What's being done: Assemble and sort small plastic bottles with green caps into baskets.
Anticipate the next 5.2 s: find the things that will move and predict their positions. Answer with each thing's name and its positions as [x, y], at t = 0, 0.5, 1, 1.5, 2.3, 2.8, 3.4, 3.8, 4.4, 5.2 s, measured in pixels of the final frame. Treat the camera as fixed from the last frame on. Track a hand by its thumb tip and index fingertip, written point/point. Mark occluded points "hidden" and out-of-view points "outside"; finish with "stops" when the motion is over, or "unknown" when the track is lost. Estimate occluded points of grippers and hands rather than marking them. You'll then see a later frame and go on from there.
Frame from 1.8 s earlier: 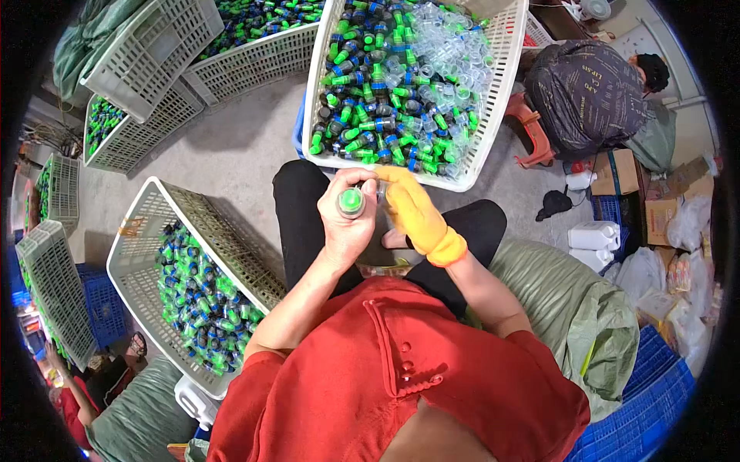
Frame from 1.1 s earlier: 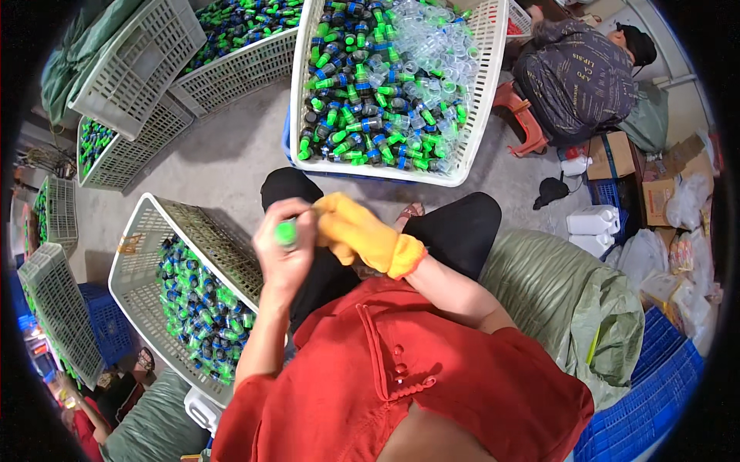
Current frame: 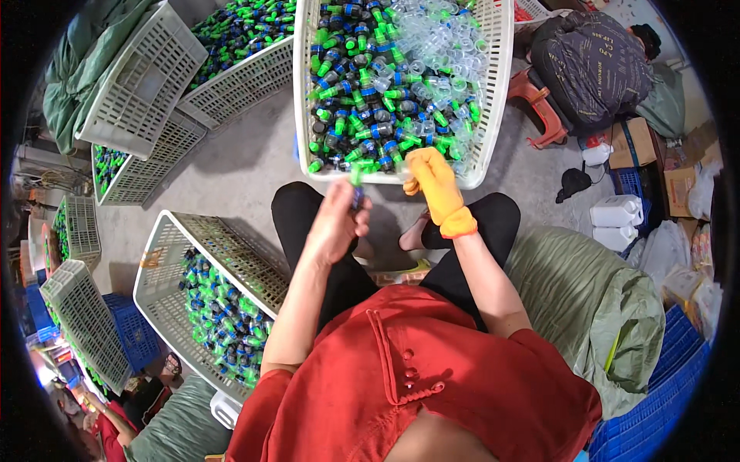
small dark bottle with green nozzle: [356, 189] [389, 249] [383, 251] [397, 179] [327, 183] [319, 227] [321, 229] [297, 230] [275, 280] hidden
small dark bottle with green nozzle: hidden hidden hidden hidden [371, 193] [362, 220] [362, 226] [344, 236] [310, 267] hidden
clear plastic cap: [404, 172] [400, 251] [393, 253] [361, 218] [320, 175] [313, 223] [316, 224] [291, 224] [268, 280] hidden
left hand: [343, 183]/[349, 176] [403, 254]/[393, 235] [394, 259]/[382, 240] [381, 174]/[387, 158] [356, 181]/[358, 179] [344, 211]/[345, 208] [349, 212]/[348, 211] [327, 217]/[328, 215] [299, 253]/[295, 250] [376, 185]/[365, 169]
right hand: [417, 161]/[410, 159] [392, 257]/[383, 223] [387, 263]/[382, 239] [404, 174]/[405, 178] [383, 203]/[386, 175] [367, 231]/[364, 199] [361, 227]/[346, 195] [343, 245]/[331, 207] [308, 280]/[295, 240] [420, 129]/[424, 113]

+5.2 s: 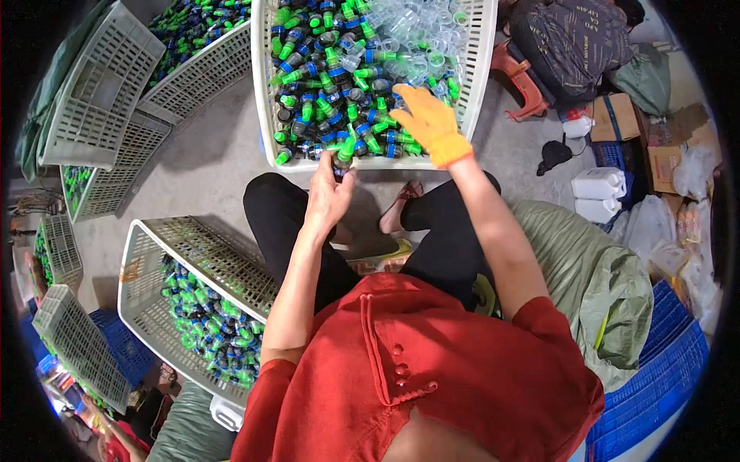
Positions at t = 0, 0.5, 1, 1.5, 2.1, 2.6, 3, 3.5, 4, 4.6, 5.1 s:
small dark bottle with green nozzle: [343, 158] [361, 205] [361, 239] [359, 228] [328, 153] [316, 208] [315, 237] [279, 257] hidden hidden hidden
small dark bottle with green nozzle: hidden hidden hidden hidden hidden [363, 219] [347, 226] [314, 244] hidden hidden hidden
small dark bottle with green nozzle: hidden hidden hidden hidden hidden hidden hidden hidden hidden [370, 212] [362, 229]
clear plastic cap: hidden [374, 199] [370, 240] [367, 230] [336, 151] [311, 200] [314, 233] [275, 253] hidden hidden hidden
clear plastic cap: hidden hidden hidden hidden hidden hidden hidden hidden hidden [384, 212] [370, 232]
left hand: [353, 172]/[340, 155] [366, 215]/[359, 200] [356, 244]/[347, 231] [351, 228]/[340, 221] [319, 161]/[320, 139] [353, 210]/[356, 201] [333, 215]/[334, 210] [303, 237]/[301, 233] [334, 173]/[338, 152] [373, 220]/[372, 198] [377, 239]/[362, 214]
right hand: [398, 110]/[401, 93] [385, 206]/[384, 193] [365, 262]/[362, 231] [355, 246]/[363, 222] [435, 146]/[449, 139] [378, 225]/[371, 200] [347, 248]/[346, 221] [330, 251]/[325, 225] [423, 141]/[437, 128] [381, 217]/[381, 199] [363, 244]/[368, 220]

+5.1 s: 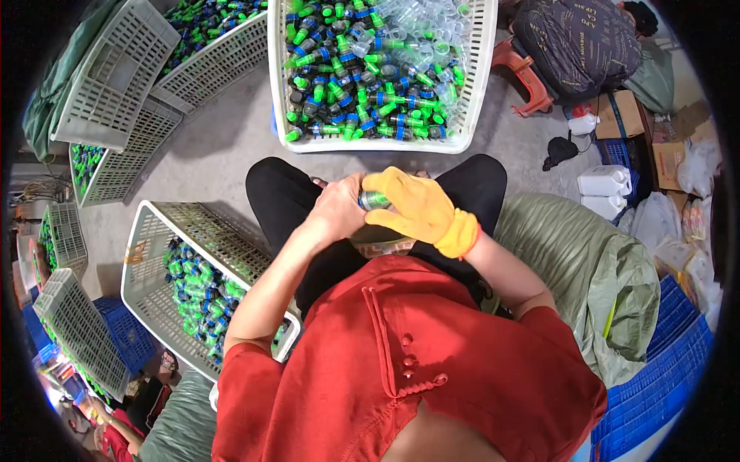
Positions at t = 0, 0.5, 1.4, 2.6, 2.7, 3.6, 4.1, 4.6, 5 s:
small dark bottle with green nozzle: [370, 201] [370, 210] [349, 126] [330, 184] [344, 203] hidden hidden hidden hidden
small dark bottle with green nozzle: hidden hidden [372, 116] [374, 192] [377, 189] hidden hidden hidden hidden
clear plastic cap: [378, 201] [378, 209] [350, 124] [328, 176] [344, 198] hidden hidden hidden hidden
clear plastic cap: hidden hidden [441, 106] [385, 194] [390, 189] hidden hidden hidden hidden
clear plastic cap: hidden hidden hidden hidden hidden [450, 132] [389, 210] [394, 213] [402, 197]
left hand: [384, 213]/[370, 188] [372, 203]/[369, 192] [365, 133]/[358, 112] [364, 187]/[365, 185] [361, 187]/[360, 181] [374, 133]/[358, 127] [378, 223]/[377, 206] [375, 212]/[369, 198] [390, 224]/[379, 198]
right hand: [370, 212]/[376, 188] [376, 219]/[378, 193] [439, 114]/[444, 100] [372, 204]/[375, 179] [375, 199]/[378, 182] [443, 137]/[450, 126] [390, 217]/[392, 196] [384, 226]/[388, 207] [379, 229]/[386, 211]

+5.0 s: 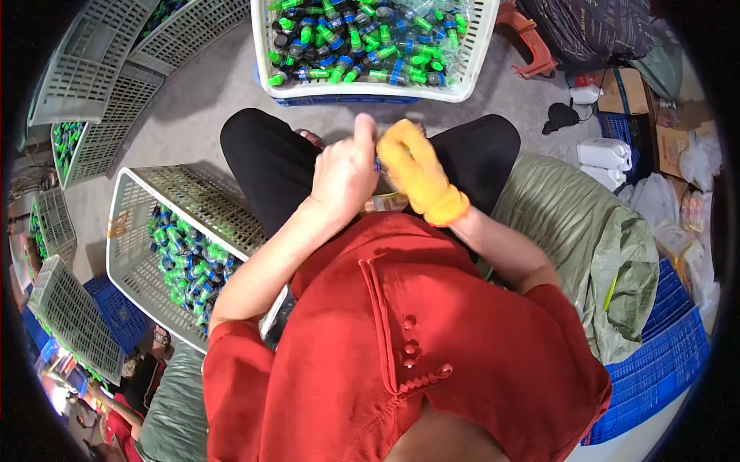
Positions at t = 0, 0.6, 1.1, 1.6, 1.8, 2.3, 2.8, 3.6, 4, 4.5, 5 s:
small dark bottle with green nozzle: [377, 165] [398, 125] [410, 102] [246, 29] [238, 32] [230, 31] outside [363, 108] [369, 131] [352, 144] [273, 167]
small dark bottle with green nozzle: hidden hidden hidden [281, 64] [276, 67] [279, 60] outside [406, 116] [426, 138] [401, 153] [319, 161]
clear plastic cap: [396, 144] [408, 119] [416, 103] [245, 22] [237, 25] [225, 23] outside [359, 100] [365, 123] [349, 134] [268, 159]
clear plastic cap: hidden hidden hidden hidden hidden hidden hidden hidden [457, 130] [418, 155] [331, 158]
left hand: [382, 174]/[370, 146] [387, 129]/[388, 111] [384, 100]/[405, 78] [269, 67]/[268, 49] [256, 62]/[256, 53] [258, 53]/[256, 50] outside [392, 113]/[394, 105] [402, 131]/[405, 123] [387, 145]/[390, 137] [303, 154]/[307, 150]
right hand: [370, 178]/[378, 158] [401, 115]/[400, 128] [382, 185]/[386, 181] [390, 202]/[379, 195] [394, 207]/[381, 201] [416, 198]/[402, 197] [366, 154]/[356, 138] [455, 81]/[452, 58] [453, 127]/[465, 98] [419, 159]/[424, 136] [325, 164]/[324, 139]

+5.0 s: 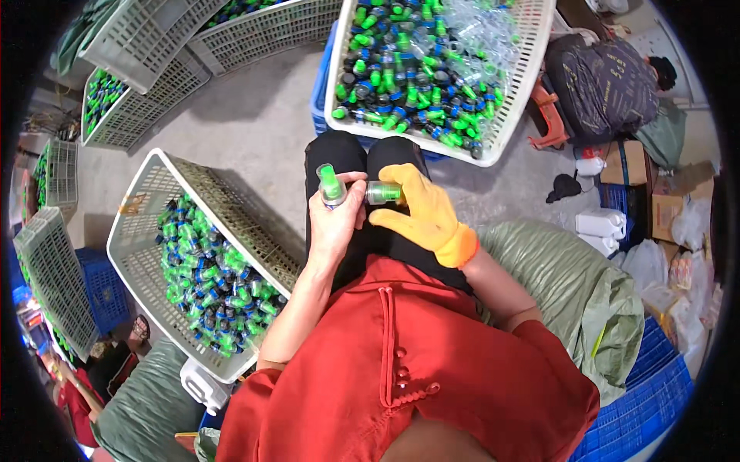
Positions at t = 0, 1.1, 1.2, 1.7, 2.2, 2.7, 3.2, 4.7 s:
small dark bottle with green nozzle: [332, 188] [298, 236] [301, 253] hidden hidden hidden hidden hidden
small dark bottle with green nozzle: [377, 193] [328, 227] [327, 238] hidden hidden hidden hidden hidden
small dark bottle with green nozzle: hidden hidden hidden hidden [201, 233] [341, 236] [289, 249] hidden
clear plastic cap: [328, 180] [293, 230] [299, 248] hidden hidden hidden hidden hidden
clear plastic cap: [390, 193] [339, 227] hidden hidden hidden hidden hidden hidden
left hand: [363, 183]/[365, 181] [319, 219]/[317, 219] [314, 226]/[313, 225] [209, 273]/[194, 281] [208, 236]/[200, 236] [347, 259]/[339, 244] [295, 263]/[278, 250] [395, 127]/[397, 137]
right hand: [383, 197]/[388, 175] [326, 232]/[327, 217] [328, 238]/[326, 227] [373, 208]/[360, 197] [368, 221]/[356, 208] [348, 237]/[337, 214] [343, 232]/[333, 204] [423, 155]/[424, 134]

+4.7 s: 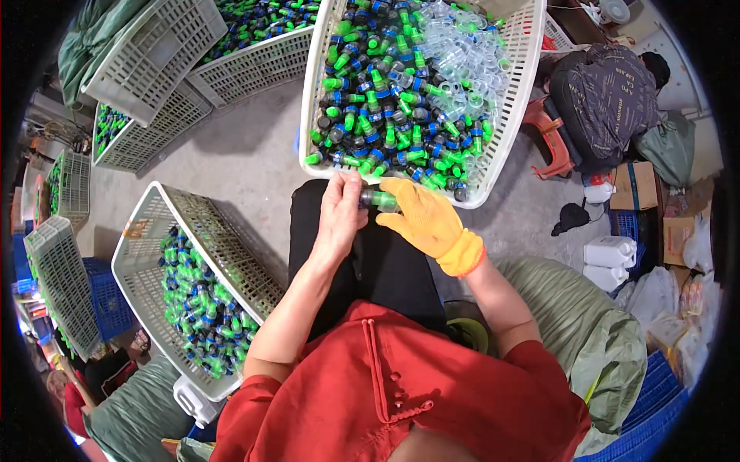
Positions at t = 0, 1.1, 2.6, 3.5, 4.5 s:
small dark bottle with green nozzle: hidden hidden [353, 157] hidden [356, 139]
left hand: [360, 178]/[363, 188] [200, 257]/[201, 265] [366, 168]/[357, 154] [347, 232]/[338, 220] [335, 140]/[339, 127]
right hand: [388, 207]/[387, 185] [311, 173]/[311, 150] [407, 82]/[413, 63] [354, 250]/[347, 228] [446, 84]/[452, 66]

